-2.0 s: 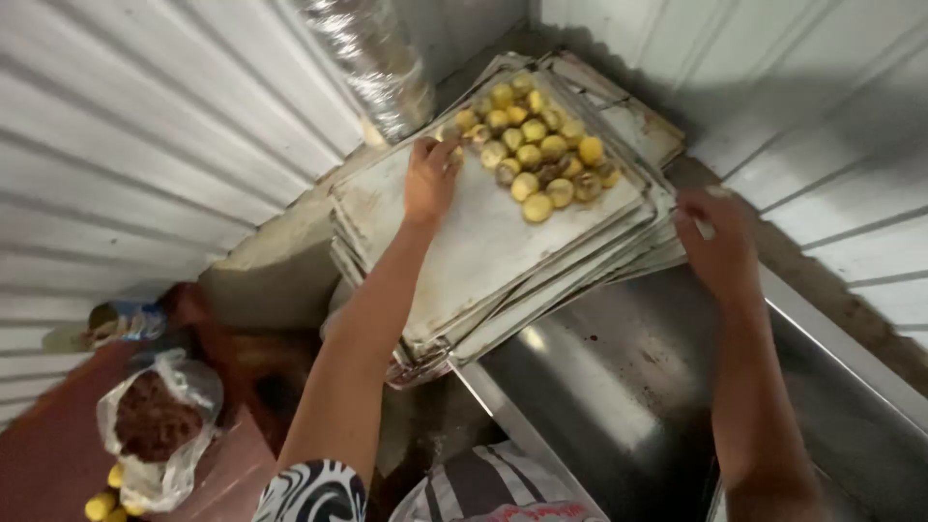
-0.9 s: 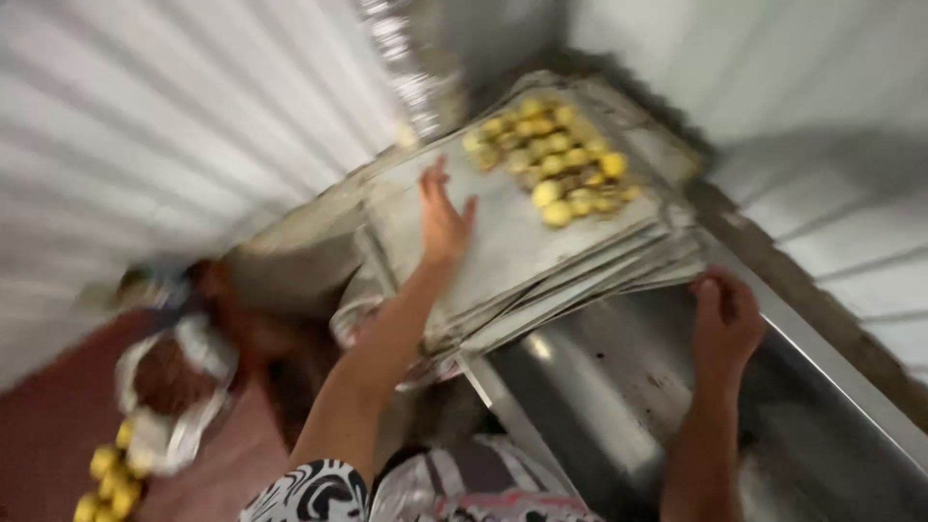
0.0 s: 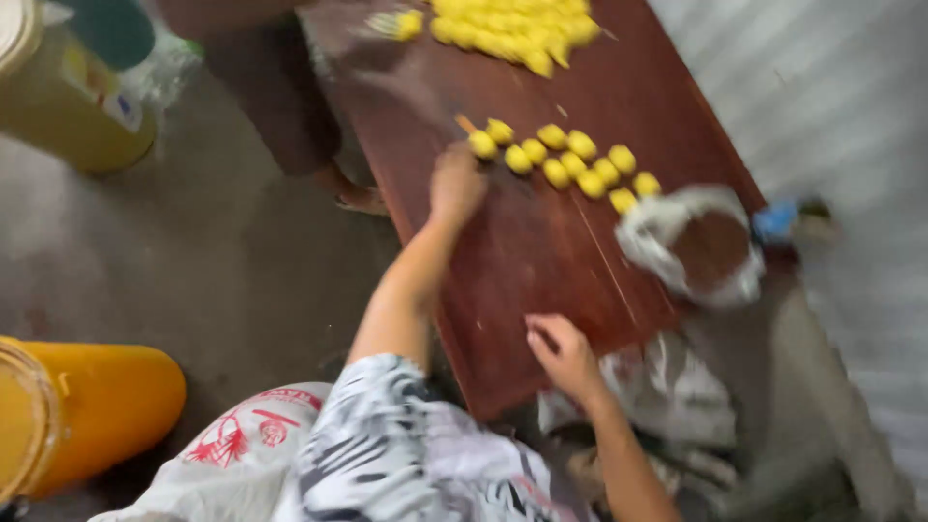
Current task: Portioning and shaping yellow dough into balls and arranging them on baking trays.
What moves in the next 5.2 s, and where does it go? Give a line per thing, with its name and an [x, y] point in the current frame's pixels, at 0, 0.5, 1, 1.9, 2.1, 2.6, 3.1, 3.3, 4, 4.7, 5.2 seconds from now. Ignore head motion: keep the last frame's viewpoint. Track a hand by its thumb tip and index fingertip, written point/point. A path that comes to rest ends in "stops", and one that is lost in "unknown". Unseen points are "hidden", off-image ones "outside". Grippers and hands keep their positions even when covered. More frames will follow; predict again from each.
yellow dough ball with brown filling: [481, 144] [455, 204] [463, 303] hidden hidden hidden hidden hidden hidden hidden hidden
yellow dough ball: [518, 158] [514, 169] [521, 185] hidden hidden hidden hidden hidden hidden [586, 320] [581, 301]
left hand: [476, 174]/[468, 145] [459, 206]/[449, 186] [474, 308]/[467, 289] [490, 308]/[489, 302] [496, 286]/[490, 287] [517, 327]/[514, 327] [513, 294]/[506, 299] [498, 320]/[493, 321] [506, 290]/[502, 292] [495, 333]/[490, 326] [494, 305]/[492, 297]
right hand: [533, 337]/[533, 321] [518, 182]/[525, 153] [519, 187]/[530, 177] [542, 295]/[545, 286] [536, 269]/[538, 261] [541, 288]/[543, 283] [539, 275]/[540, 267] [566, 302]/[565, 294] [558, 281]/[560, 270] [570, 314]/[572, 302] [564, 291]/[566, 282]

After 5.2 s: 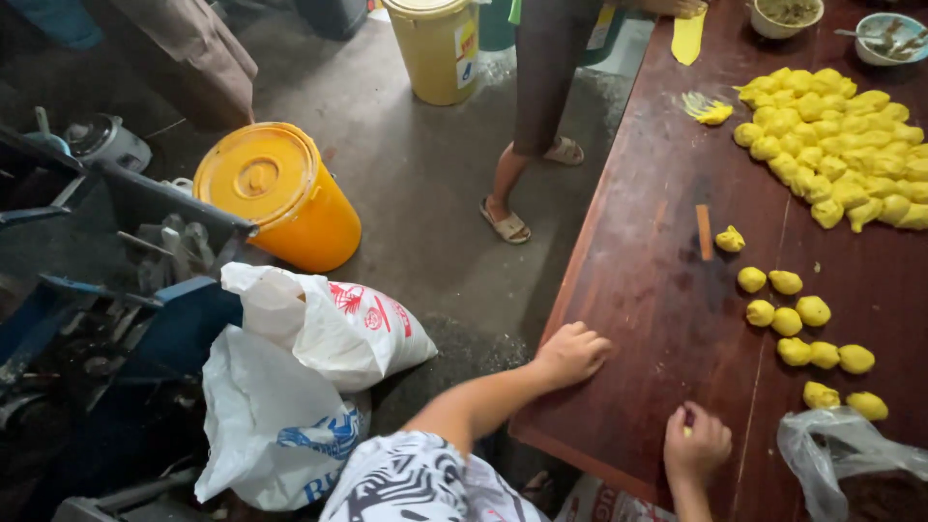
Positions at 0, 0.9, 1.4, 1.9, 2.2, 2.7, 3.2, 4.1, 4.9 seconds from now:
yellow dough ball: [687, 431] hidden hidden hidden hidden hidden [666, 430] [671, 414] [659, 465]
left hand: [605, 359]/[608, 351] [605, 360]/[611, 353] [618, 360]/[619, 352] [609, 389]/[617, 379] [620, 364]/[621, 354] [607, 391]/[614, 380] [589, 382]/[593, 374] [596, 375]/[599, 371] [592, 382]/[602, 385]
right hand: [677, 411]/[686, 406] [669, 403]/[681, 397] [665, 385]/[672, 382] [652, 394]/[658, 389] [665, 385]/[671, 382] [651, 397]/[656, 393] [651, 414]/[658, 403] [668, 422]/[681, 403] [650, 462]/[676, 464]

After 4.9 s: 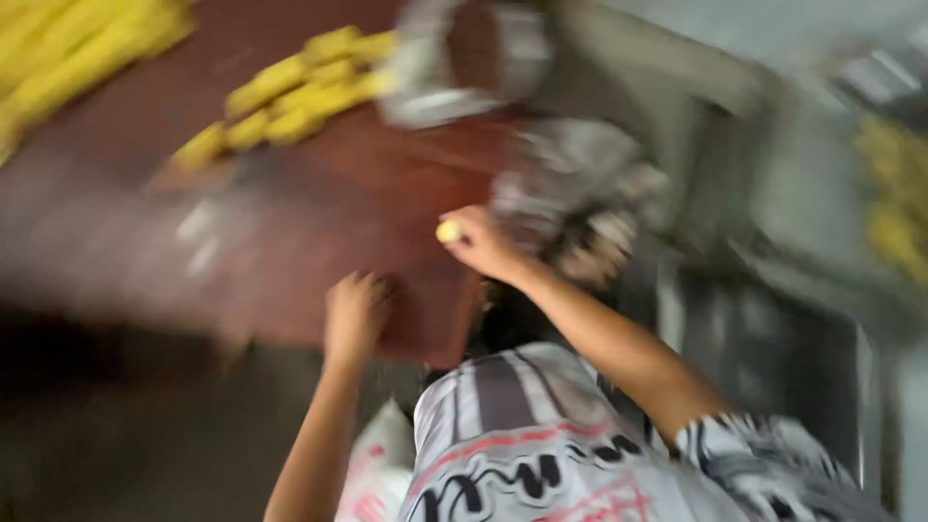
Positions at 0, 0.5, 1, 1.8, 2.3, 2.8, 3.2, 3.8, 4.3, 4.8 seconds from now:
yellow dough ball with brown filling: hidden [425, 281] [608, 252] [876, 209] [913, 207] hidden hidden hidden hidden hidden
yellow dough ball: [450, 232] [854, 212] [877, 182] [880, 185] [880, 185] hidden hidden hidden hidden hidden
pinched yellow dough ball: [179, 154] [179, 154] [179, 154] [179, 154] [179, 154] [179, 154] [179, 154] [230, 181] hidden hidden
yellow dough ball: [273, 139] [273, 139] [273, 139] [273, 139] [273, 139] [273, 139] [273, 139] [267, 155] [434, 265] hidden
left hand: [383, 302]/[384, 290] [422, 285]/[420, 266] [675, 239]/[688, 217] [845, 205]/[874, 208] [868, 222]/[908, 189] [518, 254]/[505, 230] [268, 239]/[221, 227] [227, 182]/[222, 176] [408, 340]/[396, 347] [351, 299]/[346, 305]
right hand: [449, 243]/[446, 222] [847, 215]/[878, 203] [883, 190]/[927, 165] [842, 406]/[849, 400] [849, 386]/[856, 381] [666, 262]/[660, 247] [392, 253]/[377, 238] [279, 163]/[267, 137] [438, 263]/[422, 249] [372, 233]/[365, 224]

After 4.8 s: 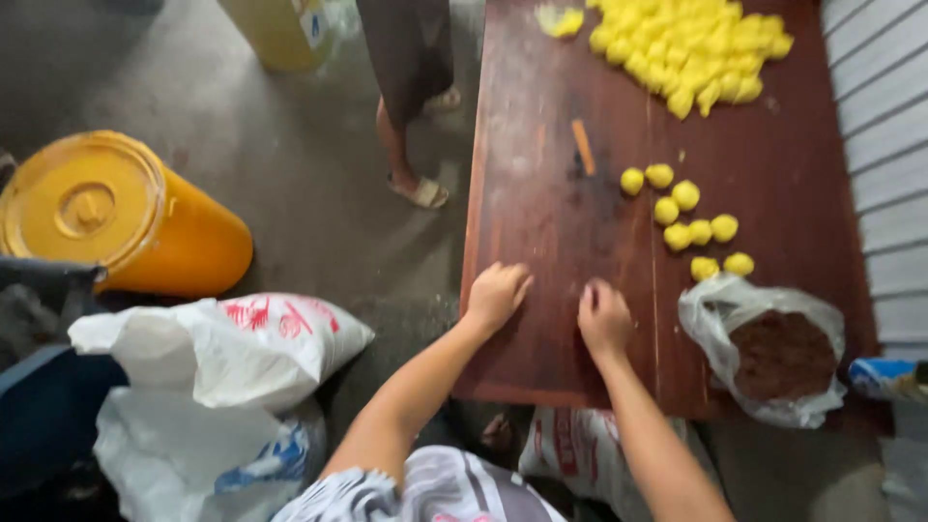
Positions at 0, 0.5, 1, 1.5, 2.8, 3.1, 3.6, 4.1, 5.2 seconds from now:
left hand: [531, 278]/[524, 275] [520, 312]/[513, 305] [515, 273]/[509, 274] [509, 301]/[506, 294] [520, 270]/[517, 268] [526, 275]/[525, 274] [533, 267]/[529, 263] [525, 287]/[529, 273] [534, 278]/[534, 269]
right hand: [588, 288]/[593, 280] [581, 315]/[585, 312] [593, 304]/[598, 297] [583, 319]/[588, 313] [598, 304]/[601, 299] [591, 297]/[594, 293] [589, 289]/[595, 284] [580, 302]/[584, 294] [579, 295]/[584, 288]

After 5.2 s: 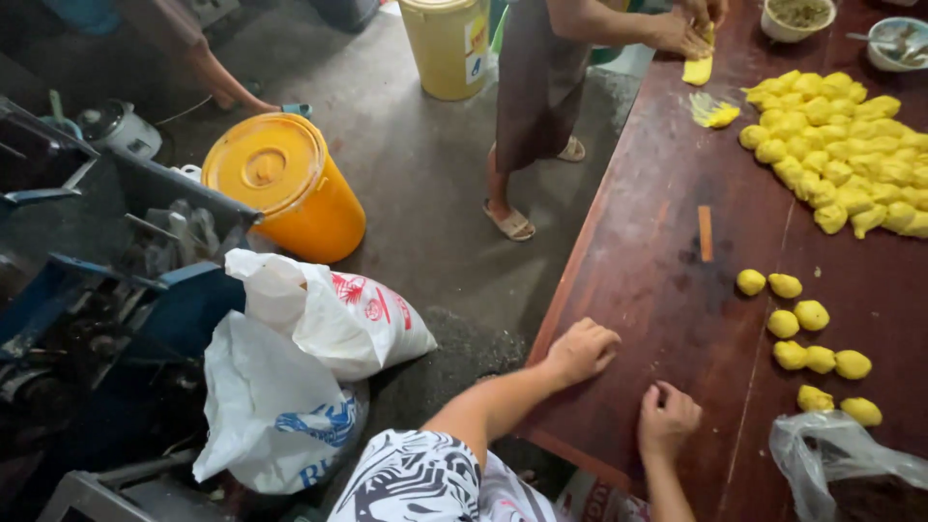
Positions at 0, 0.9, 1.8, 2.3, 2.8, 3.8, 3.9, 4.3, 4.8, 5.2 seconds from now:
pinched yellow dough ball: hidden hidden [611, 418] outside outside hidden hidden hidden hidden hidden
yellow dough ball: hidden [631, 471] outside outside outside hidden hidden hidden hidden hidden
yellow dough ball: [750, 281] [750, 281] [750, 281] [750, 281] [750, 281] [750, 281] [750, 281] [750, 281] [571, 173] [424, 292]
yellow dough ball: [782, 323] [782, 323] [782, 323] [782, 323] [782, 323] [782, 323] [782, 323] [782, 323] [683, 310] [654, 306]
left hand: [613, 354]/[615, 345] [573, 405]/[588, 407] [606, 433]/[630, 429] outside outside [590, 431]/[619, 409] [563, 384]/[580, 355] [717, 273]/[715, 250] [622, 324]/[618, 313] [552, 363]/[556, 344]
right hand: [653, 388]/[661, 383] [622, 475]/[645, 463] outside outside outside outside [587, 514]/[606, 498] [605, 385]/[619, 374] [714, 304]/[732, 301] [707, 330]/[725, 326]

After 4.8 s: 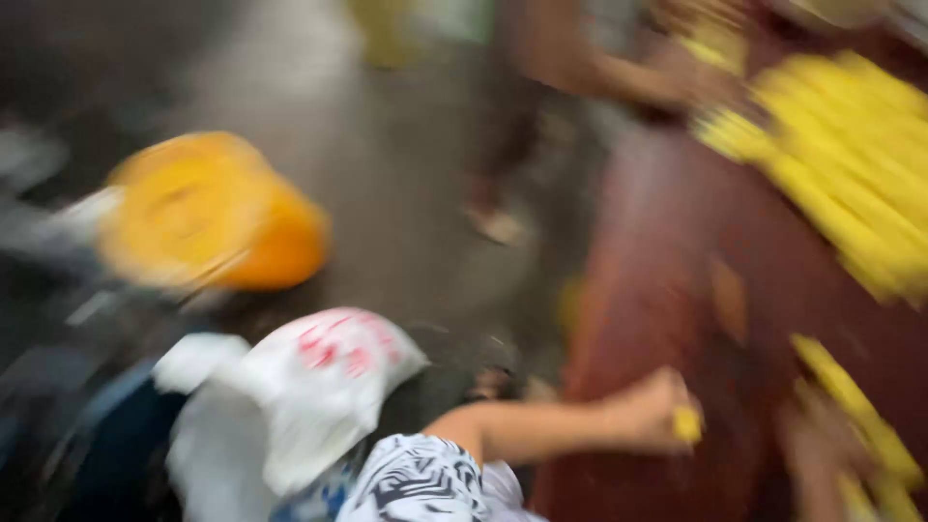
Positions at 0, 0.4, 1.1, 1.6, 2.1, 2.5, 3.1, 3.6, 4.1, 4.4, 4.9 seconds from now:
yellow dough ball: [686, 423] [587, 471] hidden hidden hidden hidden hidden hidden hidden hidden hidden
yellow dough ball: [806, 430] [773, 411] hidden hidden hidden hidden hidden hidden hidden hidden hidden
left hand: [687, 450]/[682, 434] [603, 482]/[604, 455] [609, 477]/[594, 463] [609, 470]/[604, 461] [609, 473]/[602, 463] [632, 458]/[625, 450] [631, 459]/[629, 453] [635, 484]/[638, 478] [646, 454]/[649, 450] [640, 470]/[636, 463] [615, 474]/[613, 469]
right hand: [777, 385]/[796, 378] [768, 416]/[789, 410] [671, 506]/[686, 514] [687, 499]/[693, 490] [684, 502]/[699, 494] [706, 497]/[710, 489] [694, 491]/[701, 489] [685, 487]/[692, 480] [702, 478]/[709, 473] [695, 505]/[700, 496] [687, 514]/[695, 510]

